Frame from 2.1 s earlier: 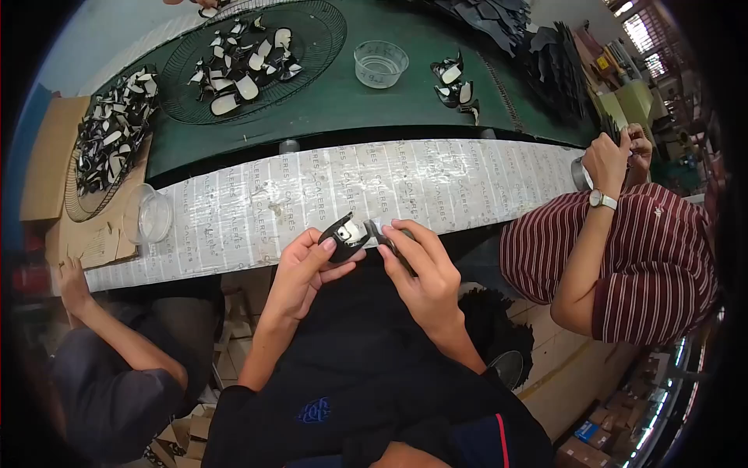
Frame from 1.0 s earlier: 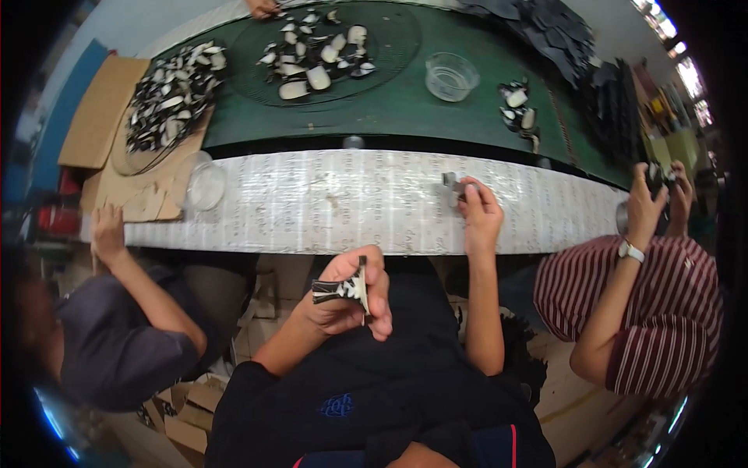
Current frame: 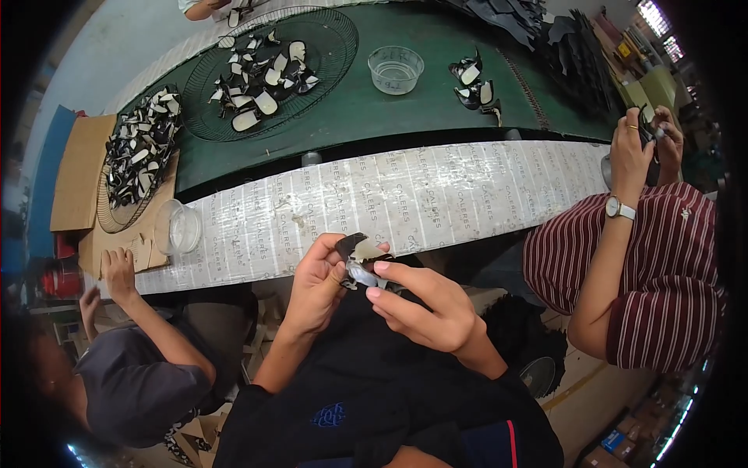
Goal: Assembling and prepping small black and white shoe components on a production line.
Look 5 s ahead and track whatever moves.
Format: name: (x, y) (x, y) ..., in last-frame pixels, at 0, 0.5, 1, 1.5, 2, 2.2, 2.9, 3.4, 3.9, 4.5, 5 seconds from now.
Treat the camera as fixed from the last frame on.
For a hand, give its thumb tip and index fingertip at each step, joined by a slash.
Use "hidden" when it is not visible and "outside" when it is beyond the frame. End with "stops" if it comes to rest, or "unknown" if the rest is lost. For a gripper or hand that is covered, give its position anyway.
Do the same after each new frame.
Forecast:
metal clip with a white pad: (372, 278) (448, 201) (426, 196) (368, 275) (376, 313) (437, 228) (403, 197) (403, 197) (401, 196) (405, 196) (428, 188)
black and white shoe heel: (360, 254) (316, 295) (334, 280) (338, 274) (341, 268) (324, 278) (316, 254) hidden hidden hidden hidden
black and white shoe heel: (467, 97) (467, 97) (467, 97) (467, 97) (467, 97) (467, 97) (467, 97) (467, 97) (467, 97) (439, 78) (379, 132)
left hand: (346, 261)/(353, 246) (307, 290)/(320, 275) (318, 282)/(326, 267) unknown
right hand: (384, 302)/(377, 288) (475, 202)/(472, 184) (442, 198)/(437, 185) (391, 303)/(382, 287) (395, 340)/(393, 321) (461, 234)/(457, 218) (422, 195)/(416, 185) (421, 199)/(416, 190) (420, 198)/(413, 190) (423, 197)/(416, 189) (447, 188)/(440, 180)

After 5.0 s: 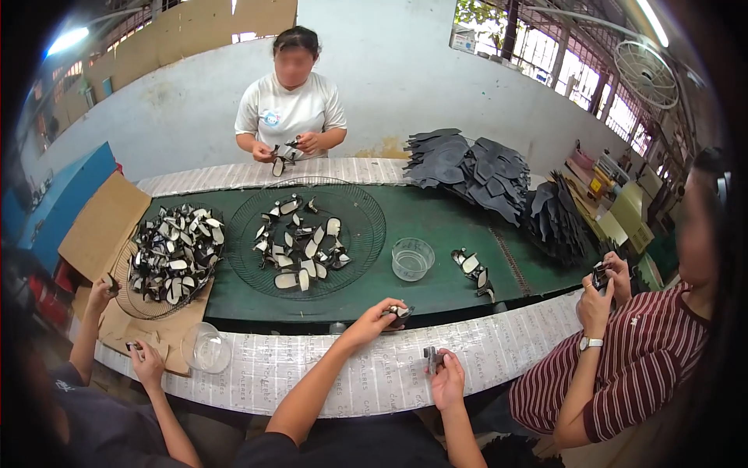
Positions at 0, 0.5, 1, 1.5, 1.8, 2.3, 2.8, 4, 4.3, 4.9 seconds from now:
metal clip with a white pad: (432, 358) (440, 359) (441, 358) (438, 357) (439, 360) (405, 382) (391, 401) (416, 383) (433, 388) (411, 397)
black and white shoe heel: (397, 314) (399, 311) (398, 300) (398, 304) (391, 330) (371, 372) (374, 390) (387, 391) stops
left hand: (396, 318)/(405, 308) (393, 309)/(399, 303) (388, 304)/(397, 297) (385, 304)/(398, 300) (379, 330)/(393, 319) (362, 379)/(373, 367) (368, 399)/(376, 382) (378, 399)/(384, 387) (371, 396)/(385, 383) (380, 400)/(389, 389)
right hand: (448, 357)/(442, 351) (455, 357)/(450, 351) (455, 357)/(450, 351) (454, 355)/(449, 350) (452, 363)/(446, 355) (415, 400)/(418, 386) (402, 418)/(402, 405) (421, 401)/(419, 386) (443, 397)/(447, 380) (420, 409)/(420, 392)

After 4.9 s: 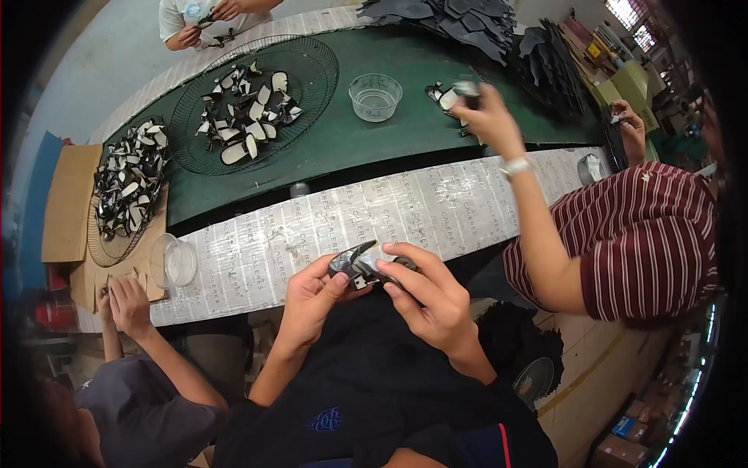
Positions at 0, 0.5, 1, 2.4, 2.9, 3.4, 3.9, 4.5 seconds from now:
metal clip with a white pad: (376, 268) (395, 255) (414, 255) (396, 260) (382, 260) (377, 257) (390, 248) (412, 235)
left hand: (342, 274)/(356, 257) (347, 274)/(357, 256) (336, 269)/(358, 255) (339, 260)/(356, 254) (336, 256)/(347, 258) stops
right hand: (392, 283)/(387, 260) (399, 272)/(396, 249) (428, 262)/(432, 238) (409, 272)/(413, 248) (389, 275)/(391, 254) (386, 274)/(387, 254) (395, 266)/(397, 247) (417, 253)/(422, 235)

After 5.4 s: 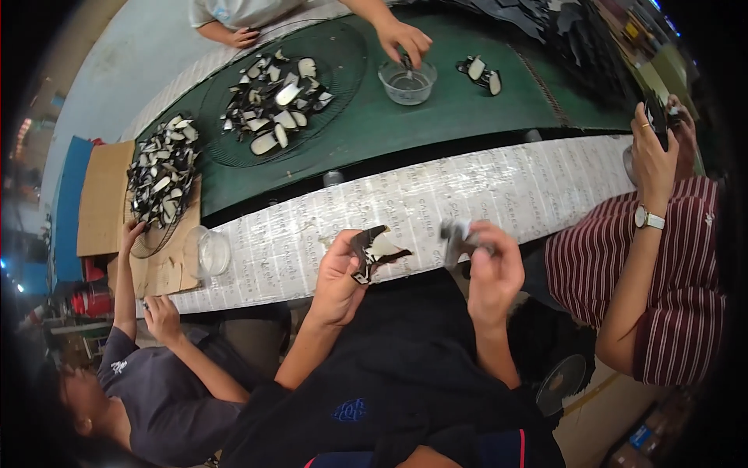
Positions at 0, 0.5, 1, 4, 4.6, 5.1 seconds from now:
metal clip with a white pad: (457, 240) (403, 262) (454, 211) (455, 202) (448, 199) (446, 198)
black and white shoe heel: (374, 253) (393, 245) (391, 221) hidden hidden hidden
black and white shoe heel: (494, 82) (494, 82) (494, 82) (494, 82) (479, 74) (463, 67)
left hand: (360, 264)/(371, 239) (382, 257)/(388, 233) (381, 225)/(388, 216) unknown
right hand: (471, 255)/(478, 234) (422, 289)/(419, 275) (469, 219)/(469, 205) (466, 201)/(462, 193) stops

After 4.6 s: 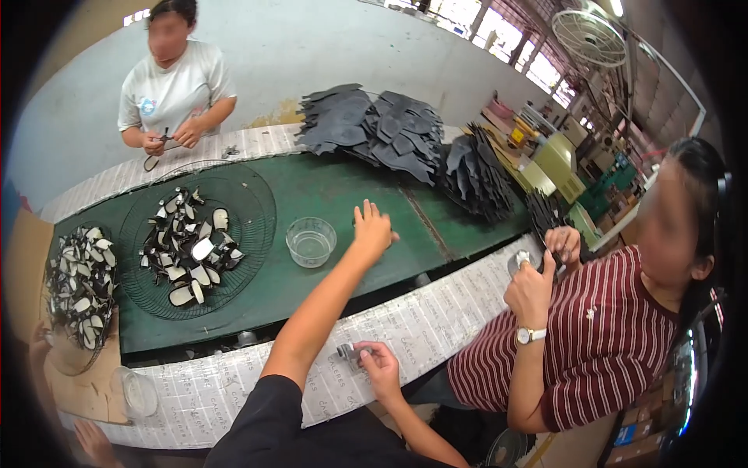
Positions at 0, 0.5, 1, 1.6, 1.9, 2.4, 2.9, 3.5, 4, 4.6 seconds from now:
metal clip with a white pad: (349, 352) (348, 353) (351, 350) (352, 347) (356, 344) (359, 344) (361, 341) (360, 341) (354, 341) (348, 340)
black and white shoe heel: (375, 242) (359, 241) (276, 380) (269, 394) (268, 392) (268, 389) (269, 390) (276, 387) (278, 389) (252, 408)
left hand: (387, 227)/(383, 222) (356, 242)/(351, 242) (281, 387)/(275, 371) (272, 388)/(262, 376) (264, 395)/(261, 387) (254, 392)/(260, 385) (257, 393)/(263, 384) (264, 391)/(270, 384) (256, 387)/(270, 387) (238, 386)/(247, 385)
right hand: (362, 353)/(360, 346) (362, 352)/(359, 346) (365, 349)/(363, 343) (367, 349)/(364, 341) (372, 348)/(367, 341) (376, 346)/(372, 338) stops

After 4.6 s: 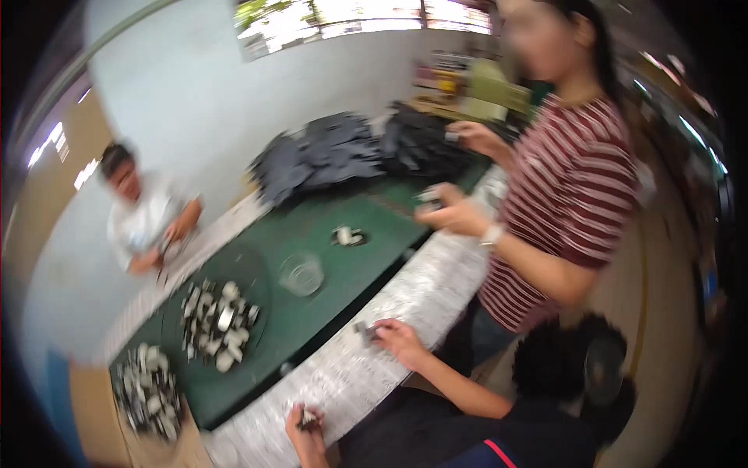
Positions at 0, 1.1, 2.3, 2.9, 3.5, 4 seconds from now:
metal clip with a white pad: (368, 333) (376, 331) (325, 408) (329, 418) (344, 402) (347, 399)
black and white shoe heel: (309, 420) (321, 397) (316, 403) (317, 410) (311, 403) (313, 404)
left hand: (294, 408)/(302, 405) (306, 401)/(312, 389) (303, 412)/(309, 404) (303, 416)/(309, 411) (301, 412)/(307, 403) (306, 415)/(307, 404)
right hand: (382, 331)/(376, 326) (391, 330)/(386, 324) (346, 417)/(331, 410) (348, 419)/(335, 410) (361, 396)/(349, 390) (363, 394)/(352, 387)

